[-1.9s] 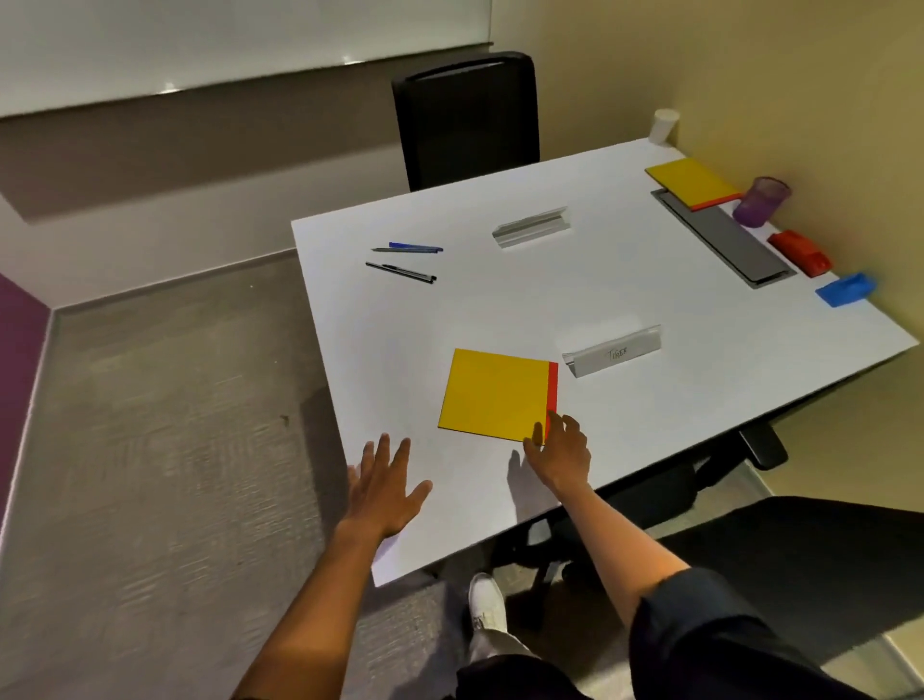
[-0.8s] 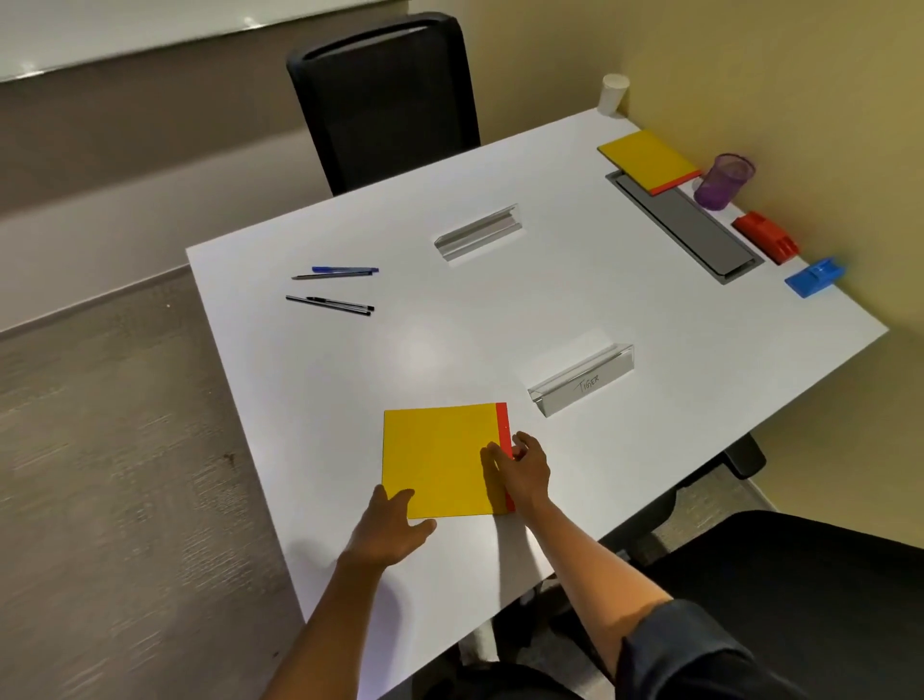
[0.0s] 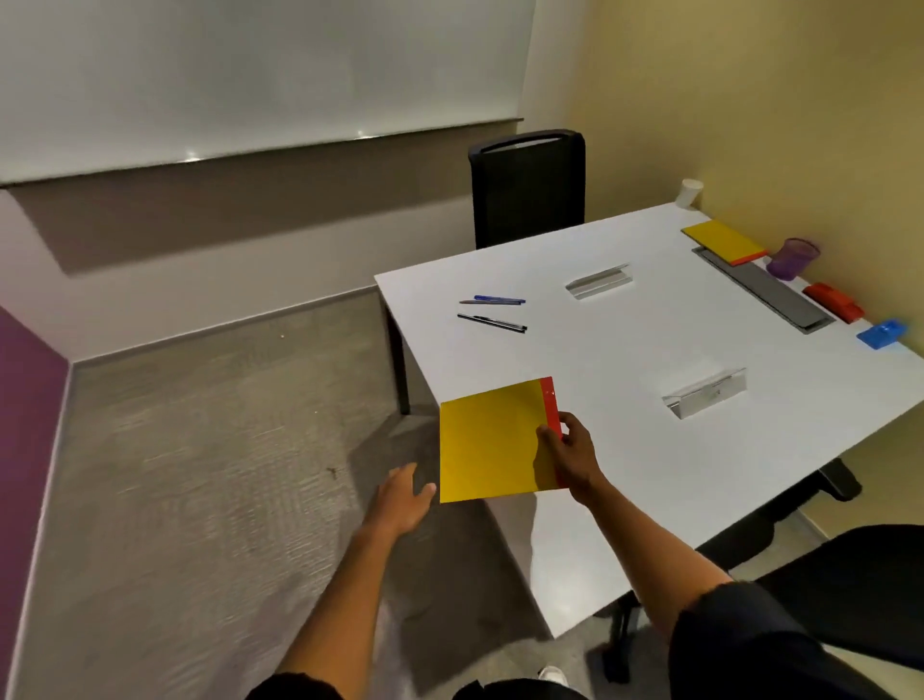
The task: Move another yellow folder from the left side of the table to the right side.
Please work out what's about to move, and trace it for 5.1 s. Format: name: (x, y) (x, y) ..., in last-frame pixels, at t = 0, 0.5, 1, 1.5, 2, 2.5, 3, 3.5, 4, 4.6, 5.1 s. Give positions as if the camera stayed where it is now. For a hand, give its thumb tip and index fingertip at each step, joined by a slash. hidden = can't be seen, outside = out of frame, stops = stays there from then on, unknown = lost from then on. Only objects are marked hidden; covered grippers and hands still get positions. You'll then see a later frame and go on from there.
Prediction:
yellow folder with red spine: (500, 440) (322, 418) (290, 328) (306, 251) (335, 185) (396, 162) (460, 137) (526, 122) (599, 130) (655, 157) (683, 182)
left hand: (433, 485)/(412, 463) (267, 461)/(249, 457) (248, 353)/(248, 353) (271, 267)/(268, 265) (300, 188)/(307, 188) (365, 160)/(371, 160) (434, 131)/(440, 131) (503, 115)/(506, 118) (576, 125)/(574, 117) (641, 142)/(650, 147) (671, 166)/(680, 166)
right hand: (540, 423)/(547, 416) (370, 396)/(372, 391) (329, 313)/(331, 312) (341, 238)/(338, 243) (361, 182)/(361, 184) (415, 159)/(417, 163) (474, 136)/(478, 139) (536, 116)/(543, 122) (619, 121)/(613, 130) (671, 143)/(667, 158) (690, 175)/(682, 191)

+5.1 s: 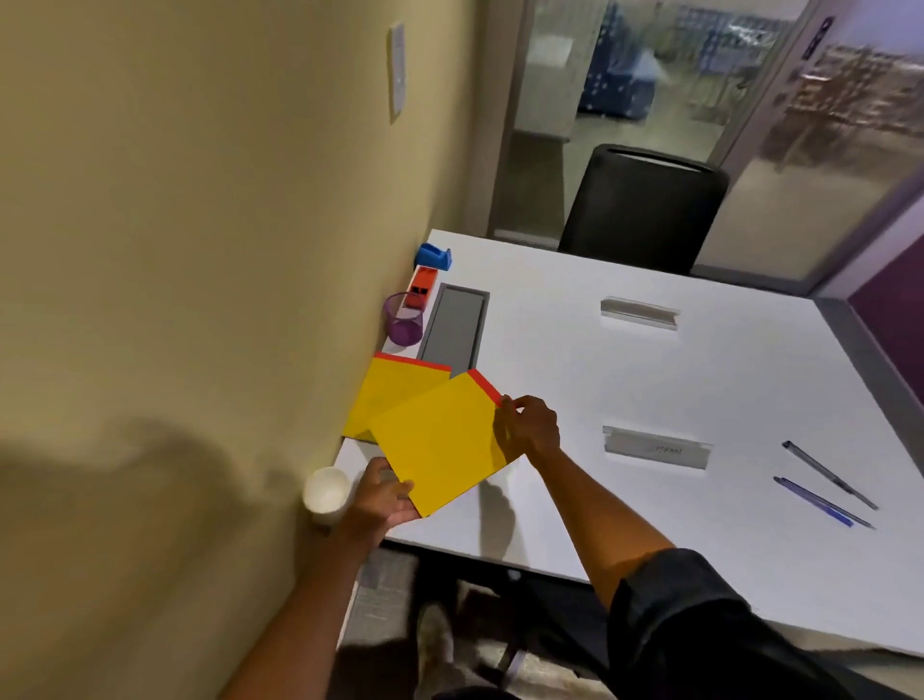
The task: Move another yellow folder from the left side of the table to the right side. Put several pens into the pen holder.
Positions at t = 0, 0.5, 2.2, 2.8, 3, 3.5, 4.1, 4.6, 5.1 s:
yellow folder with red spine: (445, 440) (432, 394) (402, 415) (400, 406) (400, 389) stops
left hand: (410, 491)/(408, 470) (424, 415)/(413, 397) (383, 430)/(374, 433) (418, 418)/(388, 399) (436, 425)/(411, 397) (473, 459)/(446, 418) (679, 569)/(648, 501) outside outside
right hand: (506, 397)/(510, 407) (481, 391)/(475, 393) (435, 398)/(441, 389) (435, 401)/(448, 383) (442, 403)/(460, 378) (489, 436)/(516, 397) (700, 537)/(754, 496) outside outside

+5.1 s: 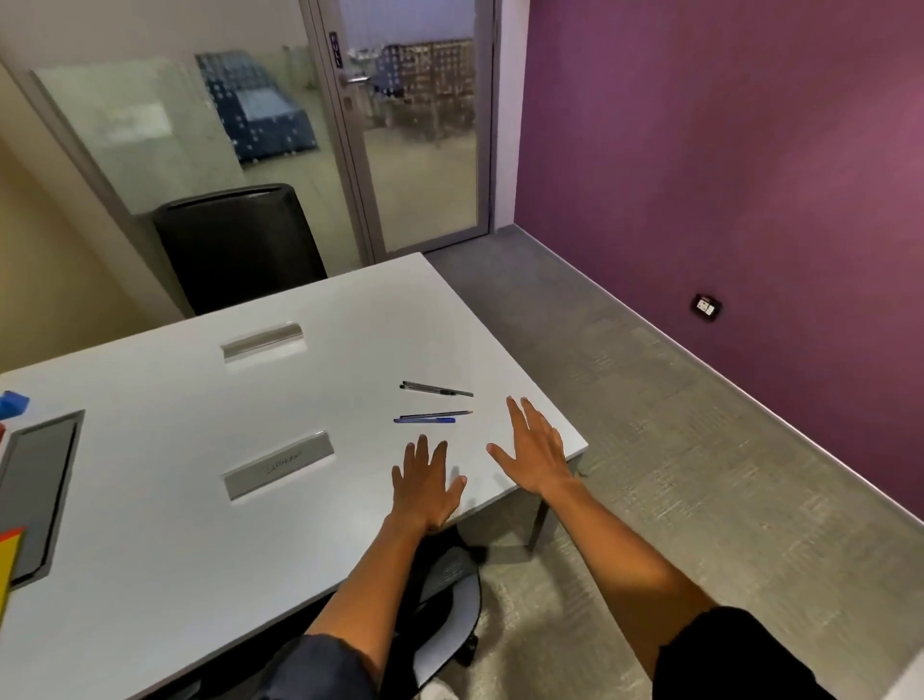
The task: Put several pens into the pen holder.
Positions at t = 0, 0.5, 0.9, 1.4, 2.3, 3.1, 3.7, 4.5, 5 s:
blue pen and pencil: (430, 417) (430, 417) (430, 417) (432, 424) (424, 427) (401, 431) (275, 510) outside outside
black pens: (436, 390) (436, 390) (436, 390) (428, 391) (437, 396) (427, 399) (301, 483) outside outside
left hand: (465, 472)/(441, 440) (466, 425)/(445, 409) (434, 410)/(416, 414) (431, 393)/(428, 412) (434, 420)/(426, 420) (413, 418)/(411, 411) (278, 490)/(271, 488) outside outside
right hand: (488, 442)/(512, 397) (480, 397)/(498, 363) (449, 387)/(452, 361) (435, 385)/(431, 376) (447, 387)/(444, 389) (424, 400)/(419, 393) (289, 486)/(284, 489) outside outside

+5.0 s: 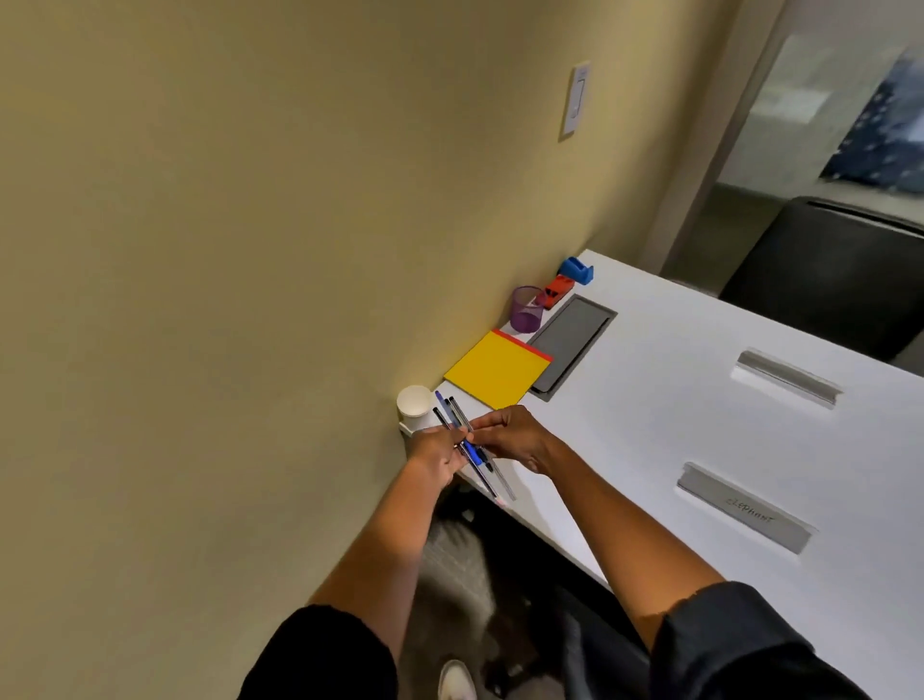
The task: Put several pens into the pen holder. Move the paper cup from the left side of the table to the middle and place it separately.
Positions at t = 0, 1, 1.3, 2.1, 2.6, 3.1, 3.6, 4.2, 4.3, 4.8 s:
blue pen and pencil: (463, 445) (493, 370) (504, 344) (535, 323) (529, 308) stops
black pens: (475, 439) (502, 370) (513, 342) (545, 323) (537, 306) stops
left hand: (465, 439)/(469, 434) (483, 352)/(491, 353) (500, 322)/(508, 321) (533, 302)/(539, 305) (525, 294)/(528, 300) (522, 279)/(521, 304) (536, 286)/(532, 309) (536, 367)/(527, 342) (534, 383)/(527, 353) (542, 437)/(535, 397)
right hand: (470, 442)/(469, 436) (486, 351)/(489, 353) (498, 322)/(501, 326) (539, 300)/(540, 307) (543, 295)/(540, 298) (557, 296)/(548, 306) (554, 307)/(549, 325) (539, 372)/(579, 360) (538, 387)/(578, 370) (557, 446)/(603, 417)

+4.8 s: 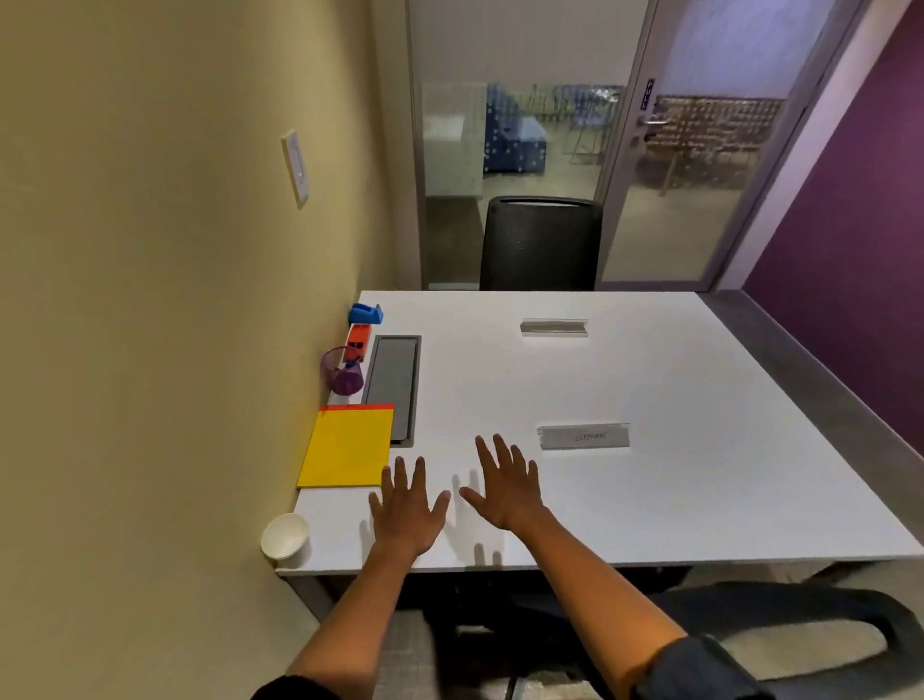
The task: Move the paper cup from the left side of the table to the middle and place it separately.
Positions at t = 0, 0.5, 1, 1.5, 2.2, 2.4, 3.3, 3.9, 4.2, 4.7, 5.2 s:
white paper cup stack: (286, 540) (286, 540) (286, 540) (288, 541) (335, 510) (390, 491) (780, 507) outside outside outside outside
left hand: (447, 488)/(417, 456) (417, 540)/(379, 510) (339, 580)/(286, 571) (308, 569)/(284, 565) (337, 532)/(326, 522) (392, 513)/(376, 498) (780, 531)/(754, 502) outside outside outside outside
right hand: (462, 487)/(481, 437) (446, 520)/(455, 464) (365, 564)/(367, 504) (297, 568)/(314, 517) (338, 529)/(350, 500) (391, 511)/(406, 485) (784, 534)/(797, 510) outside outside outside outside

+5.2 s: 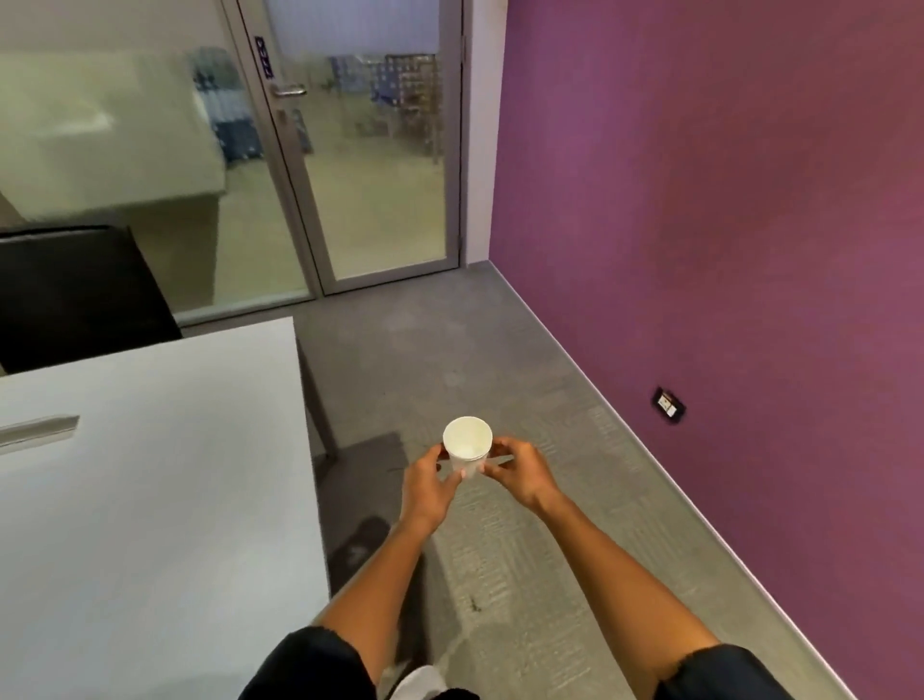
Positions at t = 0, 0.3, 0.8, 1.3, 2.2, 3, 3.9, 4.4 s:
white paper cup stack: (468, 443) (425, 408) (318, 359) (207, 410) (220, 450) (219, 448) stops
left hand: (468, 473)/(453, 449) (429, 432)/(416, 418) (328, 372)/(309, 367) (229, 419)/(207, 425) (240, 437)/(217, 458) (239, 432)/(214, 462) (244, 431)/(213, 462) (247, 434)/(217, 465)
right hand: (478, 471)/(485, 446) (442, 432)/(443, 409) (339, 369)/(332, 353) (228, 411)/(217, 397) (234, 432)/(221, 442) (201, 441)/(193, 450) (204, 431)/(203, 443) (196, 431)/(193, 436)

